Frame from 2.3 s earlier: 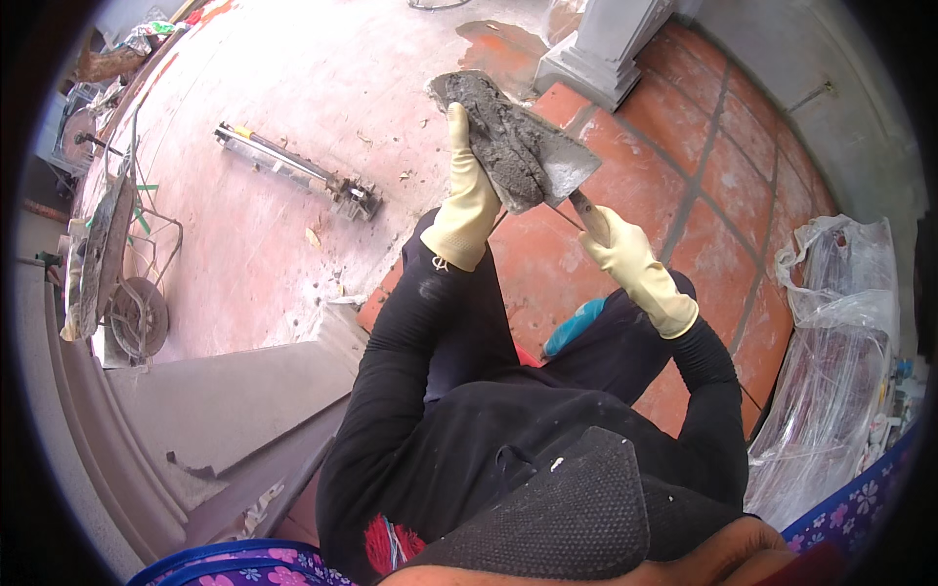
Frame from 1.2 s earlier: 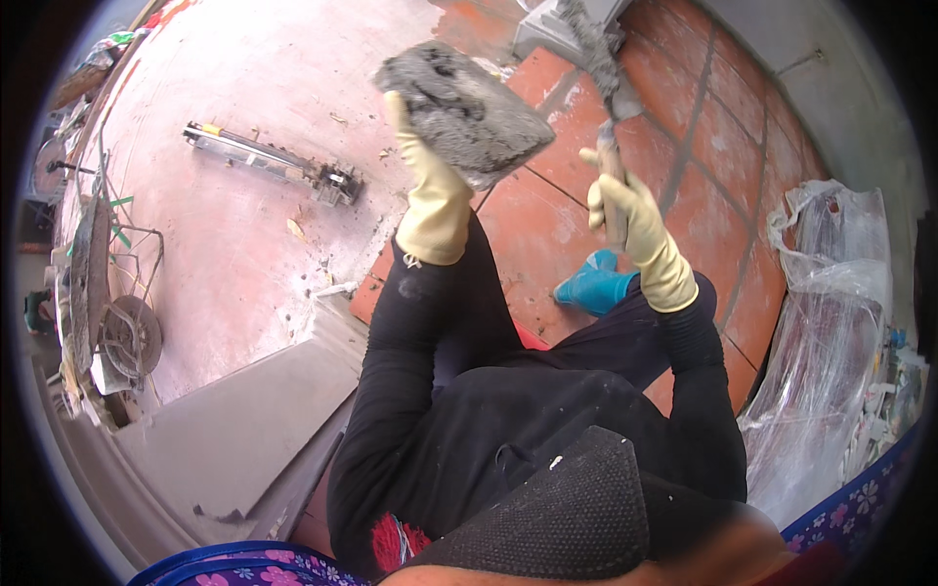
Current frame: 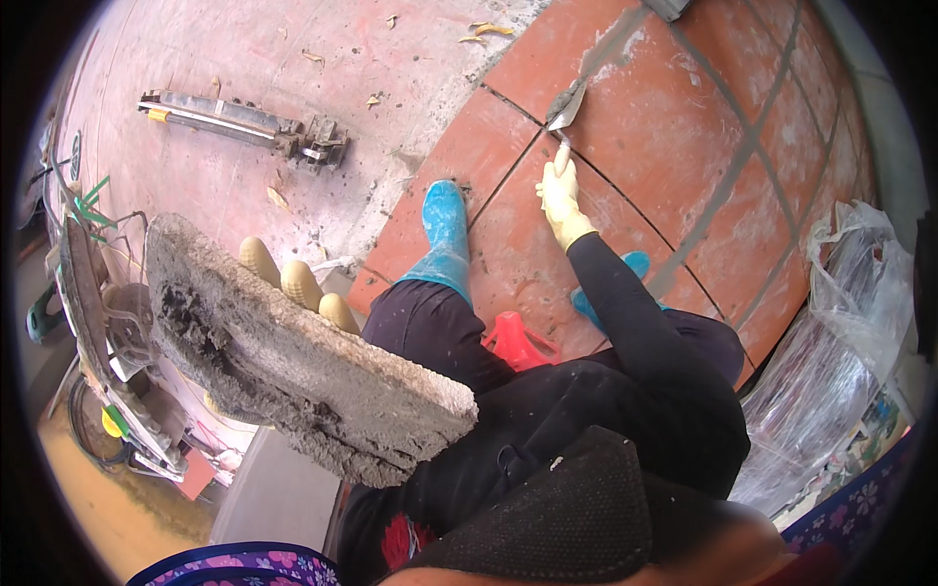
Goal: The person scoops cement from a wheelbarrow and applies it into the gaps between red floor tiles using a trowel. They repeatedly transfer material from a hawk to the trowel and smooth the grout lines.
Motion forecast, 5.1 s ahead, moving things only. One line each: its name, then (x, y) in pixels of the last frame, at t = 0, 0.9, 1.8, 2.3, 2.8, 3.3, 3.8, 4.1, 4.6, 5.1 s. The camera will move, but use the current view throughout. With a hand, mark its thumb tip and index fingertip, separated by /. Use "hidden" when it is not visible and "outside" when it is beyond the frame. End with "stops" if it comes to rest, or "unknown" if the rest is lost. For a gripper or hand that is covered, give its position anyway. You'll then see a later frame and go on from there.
pointed steel trowel: (564, 117) (563, 114) (564, 151) (613, 128) (604, 115) (599, 97) (567, 119) (598, 99) (593, 92) (566, 118)
left hand: (202, 350)/(226, 253) (197, 355)/(194, 265) unknown
right hand: (545, 167)/(560, 155) (551, 160)/(573, 142) (571, 205)/(577, 175) (619, 174)/(617, 147) (627, 156)/(617, 131) (604, 131)/(611, 108) (565, 160)/(575, 131) (588, 135)/(607, 118) (588, 118)/(607, 89) (562, 161)/(574, 135)

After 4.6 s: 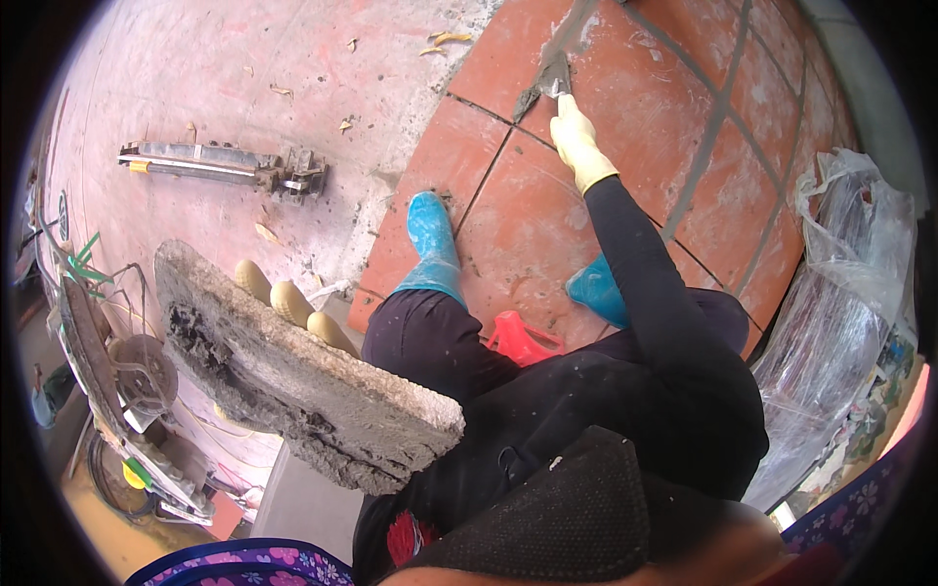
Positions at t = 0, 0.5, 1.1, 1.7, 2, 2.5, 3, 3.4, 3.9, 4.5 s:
cement-covered hawk board: hidden (298, 363) (303, 362) (321, 344) (321, 352) (257, 311) (330, 214) stops
pointed steel trowel: (557, 84) (534, 114) (538, 119) (533, 118) (558, 83) (546, 120) (546, 99) (553, 85) (541, 116) (545, 116)
right hand: (557, 110)/(571, 79) (537, 156)/(545, 129) (539, 168)/(556, 142) (541, 159)/(542, 146) (559, 118)/(563, 98) (553, 156)/(558, 139) (555, 136)/(569, 115) (559, 120)/(561, 105) (555, 136)/(556, 134) (557, 150)/(564, 129)

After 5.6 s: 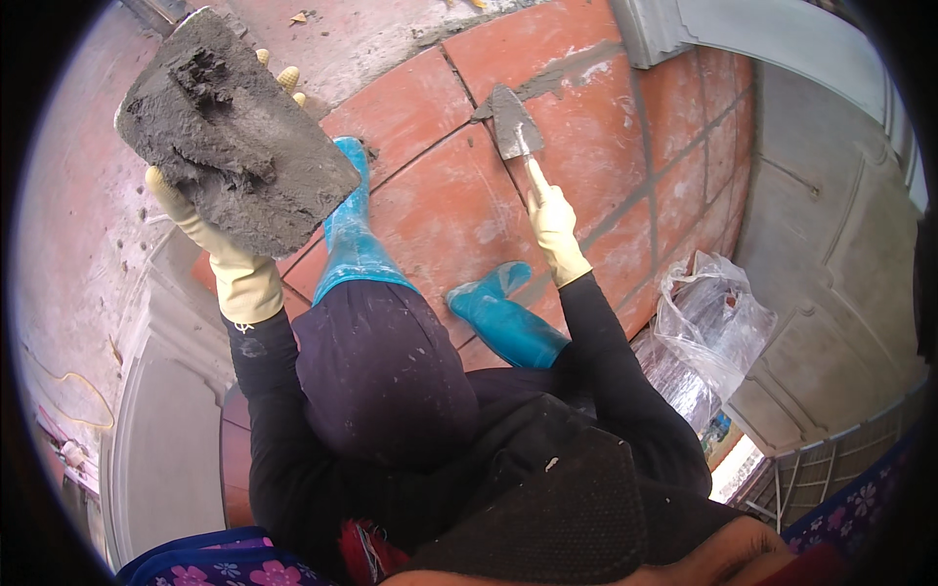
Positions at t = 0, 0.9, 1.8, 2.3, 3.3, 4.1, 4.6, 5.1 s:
cement-covered hawk board: (234, 135) (241, 132) (241, 135) (238, 131) (241, 134) (243, 130) (254, 132) (243, 141)
pointed steel trowel: (517, 138) (491, 134) (485, 143) (529, 104) (510, 124) (510, 121) (460, 160) (476, 150)
left hand: (153, 165)/(218, 66) (161, 162)/(226, 62) (126, 247)/(234, 58) (134, 142)/(229, 44) (151, 171)/(233, 67) (158, 159)/(224, 64) (162, 162)/(248, 60) (148, 168)/(230, 64)
right hand: (530, 194)/(533, 163) (484, 176)/(503, 154) (490, 183)/(500, 167) (525, 135)/(526, 126) (506, 165)/(519, 147) (507, 161)/(516, 144) (456, 212)/(474, 185) (477, 200)/(492, 180)

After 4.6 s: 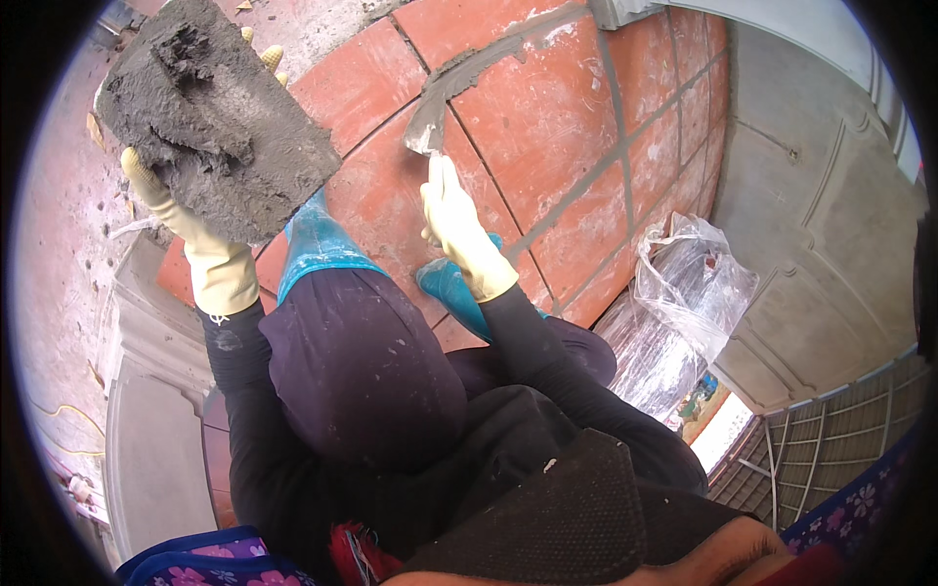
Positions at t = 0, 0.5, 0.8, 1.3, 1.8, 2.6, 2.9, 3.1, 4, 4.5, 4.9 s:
cement-covered hawk board: (214, 117) (202, 127) (201, 127) (202, 129) (201, 133) hidden hidden hidden (200, 139) (201, 138) (210, 140)
pointed steel trowel: (427, 133) (442, 122) (442, 127) (476, 131) (485, 150) (471, 140) (481, 158) (487, 110) (467, 138) (471, 153) (460, 124)
left hand: (122, 156)/(206, 47) (107, 164)/(188, 53) (107, 164)/(190, 51) (99, 194)/(189, 34) (100, 269)/(174, 51) unknown
right hand: (425, 185)/(442, 157) (446, 172)/(460, 151) (460, 184)/(466, 159) (510, 177)/(506, 146) (514, 196)/(516, 167) (496, 183)/(498, 158) (512, 200)/(514, 177) (508, 155)/(509, 142) (505, 178)/(506, 156) (506, 199)/(504, 175) (494, 171)/(493, 147)

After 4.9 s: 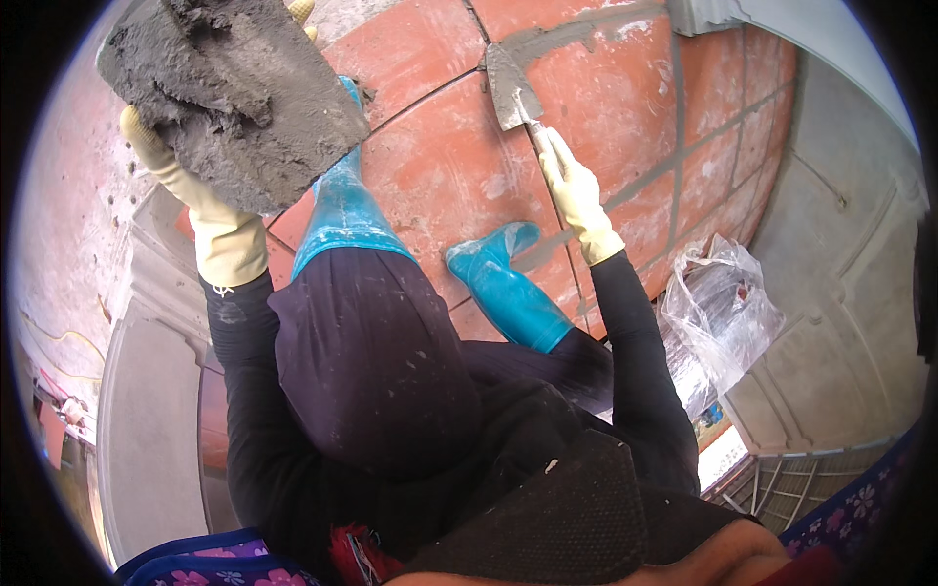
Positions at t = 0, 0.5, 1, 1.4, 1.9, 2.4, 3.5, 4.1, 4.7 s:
pointed steel trowel: (516, 104) (531, 149) (522, 110) (526, 152) (532, 162) (518, 158) (489, 99) (537, 131) (510, 118)
right hand: (545, 160)/(547, 134) (556, 203)/(558, 177) (547, 166)/(552, 143) (548, 206)/(555, 181) (551, 216)/(558, 189) (547, 213)/(554, 188) (492, 156)/(484, 146) (542, 183)/(541, 169) (539, 175)/(549, 153)

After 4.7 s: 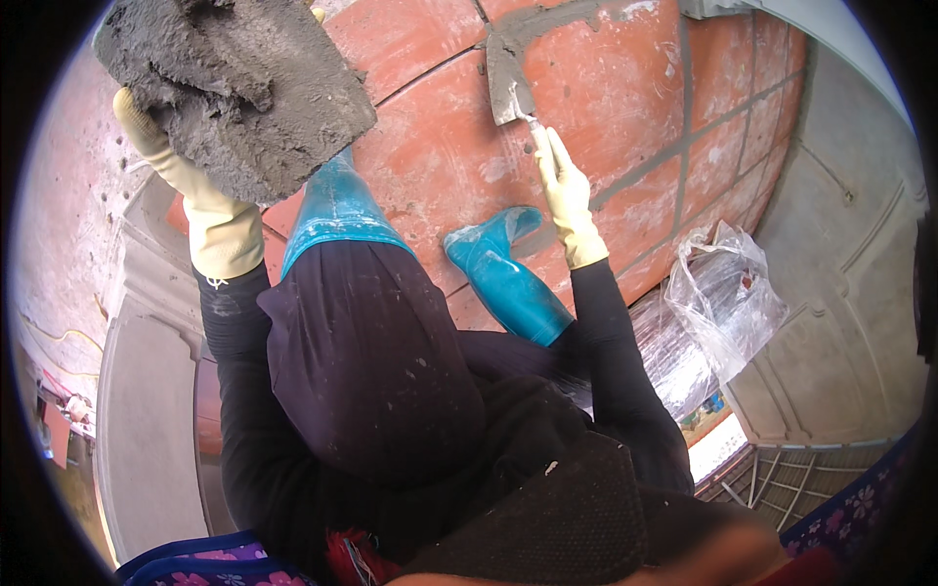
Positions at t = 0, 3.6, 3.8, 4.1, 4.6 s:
pointed steel trowel: (511, 98) (527, 145) (517, 143) (512, 159) (543, 144)
right hand: (541, 156)/(551, 134) (540, 200)/(548, 188) (526, 200)/(537, 183) (519, 220)/(522, 206) (522, 205)/(520, 187)

